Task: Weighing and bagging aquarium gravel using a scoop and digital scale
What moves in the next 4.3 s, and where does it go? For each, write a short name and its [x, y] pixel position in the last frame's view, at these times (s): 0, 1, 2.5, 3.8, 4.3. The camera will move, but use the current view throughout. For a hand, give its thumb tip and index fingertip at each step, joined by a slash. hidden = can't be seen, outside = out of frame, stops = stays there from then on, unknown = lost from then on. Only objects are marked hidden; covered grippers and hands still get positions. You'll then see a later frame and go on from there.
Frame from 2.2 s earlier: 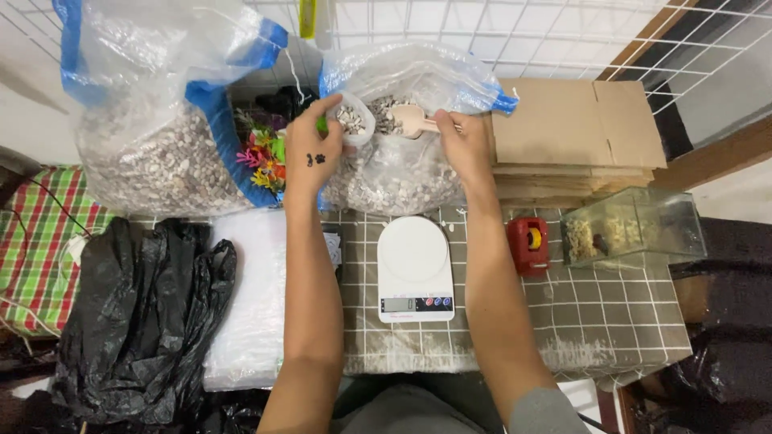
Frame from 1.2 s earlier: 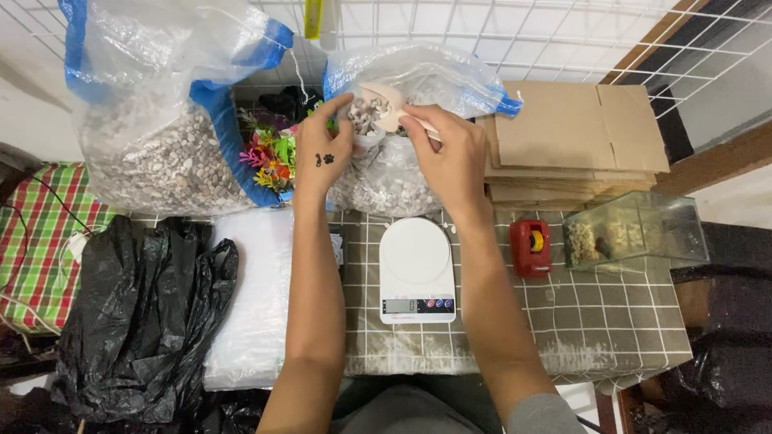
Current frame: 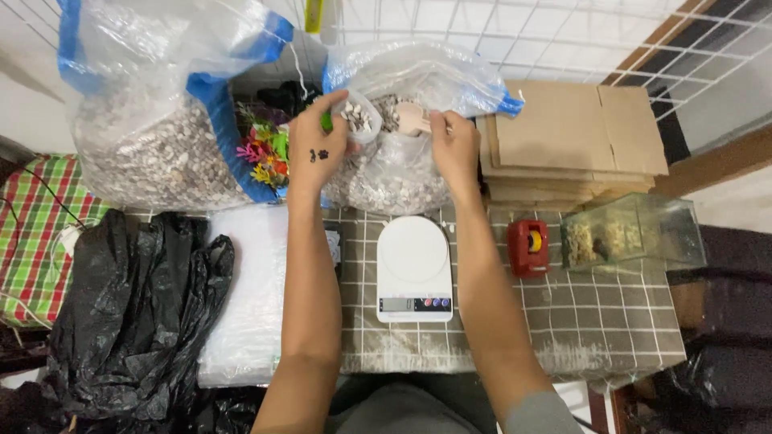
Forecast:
pale pink plastic scoop: [420, 119] [379, 102] [419, 114] stops
small clear plastic bag of gravel: [357, 122] [358, 120] [395, 158] [413, 253] [413, 253]
left hand: [334, 122]/[347, 95] [335, 117]/[348, 93] [368, 132]/[396, 95] [337, 251]/[342, 228] [358, 221]/[364, 200]
right hand: [436, 112]/[431, 130] [390, 122]/[390, 111] [426, 146]/[432, 161] [485, 236]/[481, 227] [468, 178]/[482, 161]

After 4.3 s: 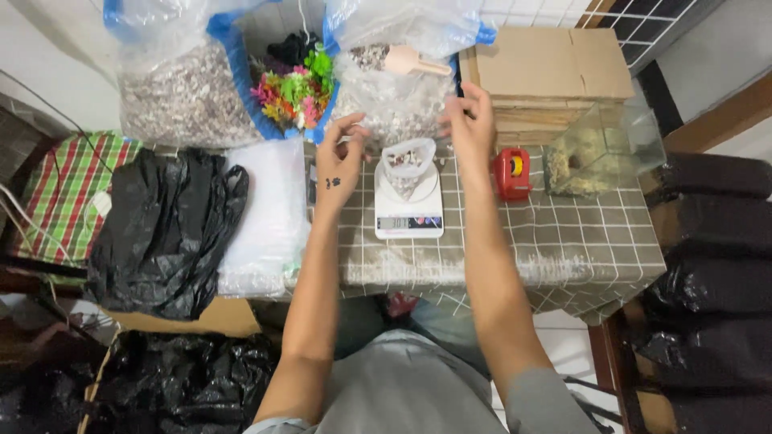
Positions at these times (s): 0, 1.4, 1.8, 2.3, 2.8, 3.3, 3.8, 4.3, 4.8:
pale pink plastic scoop: [411, 61] [455, 144] [457, 147] [450, 152] [462, 144] [466, 113] [453, 101] [445, 150] [441, 145]
small clear plastic bag of gravel: [407, 169] [416, 167] [424, 164] [418, 169] [411, 165] [408, 161] [406, 159] [415, 166] [417, 162]
left hand: [358, 137]/[363, 117] [412, 173]/[400, 143] [420, 182]/[418, 136] [424, 190]/[427, 161] [406, 144]/[391, 154] [388, 144]/[396, 147] [392, 145]/[412, 127] [407, 146]/[420, 132] [403, 159]/[427, 123]
right hand: [452, 98]/[465, 86] [478, 135]/[472, 136] [478, 131]/[470, 136] [479, 138]/[466, 141] [497, 136]/[484, 135] [503, 107]/[493, 109] [480, 98]/[473, 94] [465, 132]/[458, 137] [469, 124]/[451, 132]

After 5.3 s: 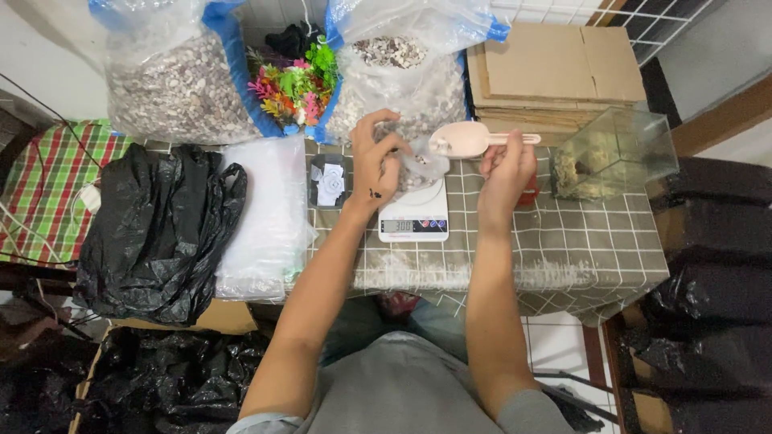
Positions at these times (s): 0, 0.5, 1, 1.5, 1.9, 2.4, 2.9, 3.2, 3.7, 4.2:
pale pink plastic scoop: [475, 139] [456, 75] [484, 136] [453, 155] [462, 151] [480, 108] [477, 115] [485, 141] [456, 150] [456, 146]
left hand: [390, 150]/[405, 158] [355, 120]/[371, 115] [389, 128]/[399, 133] [417, 194]/[420, 141] [426, 187]/[436, 137] [406, 144]/[393, 166] [370, 121]/[379, 119] [396, 134]/[404, 136] [411, 179]/[424, 145] [425, 192]/[427, 144]
right hand: [517, 130]/[499, 136] [467, 91]/[468, 76] [530, 118]/[508, 122] [484, 130]/[464, 140] [493, 130]/[475, 138] [525, 102]/[507, 103] [515, 115]/[501, 107] [526, 115]/[507, 123] [482, 129]/[467, 134] [485, 116]/[469, 127]

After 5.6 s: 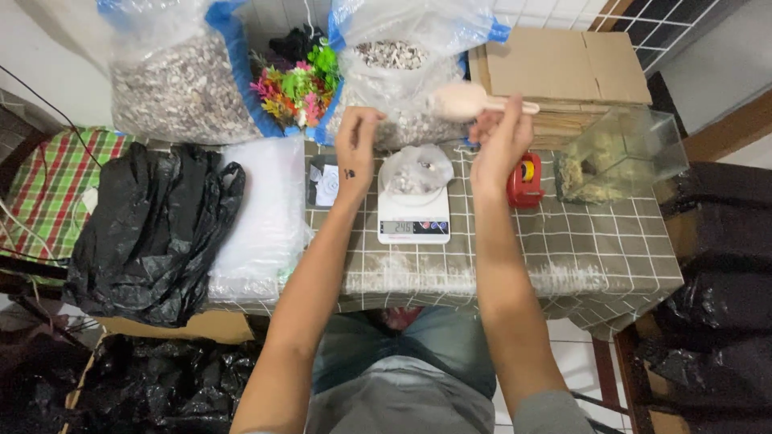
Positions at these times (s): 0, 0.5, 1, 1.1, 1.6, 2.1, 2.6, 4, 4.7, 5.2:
pale pink plastic scoop: [474, 102] [467, 100] [463, 140] [456, 144] [452, 140] [458, 138] [478, 102] [453, 146] [454, 143] [467, 132]
left hand: [371, 109]/[384, 115] [355, 110]/[363, 109] [409, 142]/[416, 136] [414, 168]/[420, 137] [432, 182]/[428, 138] [440, 193]/[410, 167] [343, 105]/[361, 103] [410, 159]/[419, 142] [422, 188]/[437, 149] [404, 134]/[389, 162]
right hand: [517, 97]/[500, 104] [501, 98]/[488, 97] [500, 107]/[475, 120] [495, 108]/[468, 127] [485, 102]/[462, 123] [493, 107]/[473, 124] [530, 92]/[508, 107] [486, 112]/[463, 128] [487, 103]/[462, 129] [516, 98]/[482, 114]

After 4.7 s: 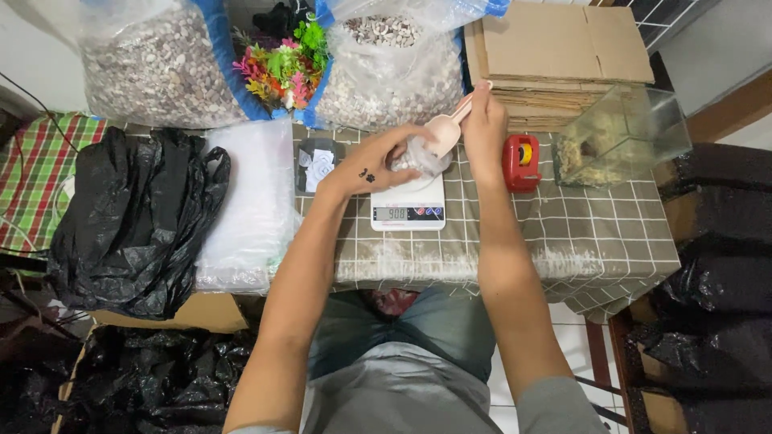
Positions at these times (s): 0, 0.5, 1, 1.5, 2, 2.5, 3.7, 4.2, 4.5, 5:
pale pink plastic scoop: [450, 125] [463, 114] [467, 60] [458, 89] [474, 118] [449, 130] [460, 110] [427, 17] [462, 96] [454, 117]
left hand: [416, 173]/[432, 132] [397, 115]/[381, 146] [337, 90]/[350, 92] [353, 94]/[362, 92] [391, 117]/[405, 112] [413, 132]/[417, 127] [379, 124]/[389, 128] [355, 103]/[338, 80] [351, 99]/[355, 82] [407, 140]/[417, 115]
right hand: [484, 83]/[458, 111] [514, 78]/[479, 95] [511, 59]/[489, 57] [501, 81]/[482, 80] [530, 78]/[497, 97] [484, 87]/[458, 106] [514, 83]/[481, 97] [440, 30]/[436, 9] [514, 84]/[489, 85] [504, 79]/[472, 91]

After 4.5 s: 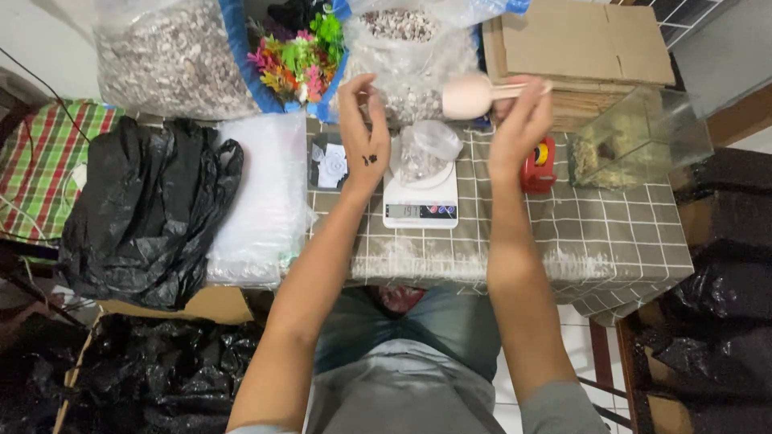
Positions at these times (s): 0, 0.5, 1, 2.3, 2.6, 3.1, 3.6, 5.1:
pale pink plastic scoop: [482, 95] [472, 116] [466, 122] [492, 76] [449, 14] [491, 111] [465, 122] [455, 125]
left hand: [371, 96]/[375, 78] [426, 139]/[436, 113] [443, 173]/[439, 99] [367, 82]/[382, 79] [359, 87]/[366, 74] [391, 97]/[401, 112] [422, 128]/[418, 138] [427, 175]/[428, 126]
right hand: [537, 84]/[510, 84] [525, 79]/[491, 90] [504, 84]/[473, 102] [556, 73]/[526, 77] [457, 33]/[457, 10] [549, 83]/[521, 91] [501, 86]/[484, 94] [490, 84]/[465, 107]

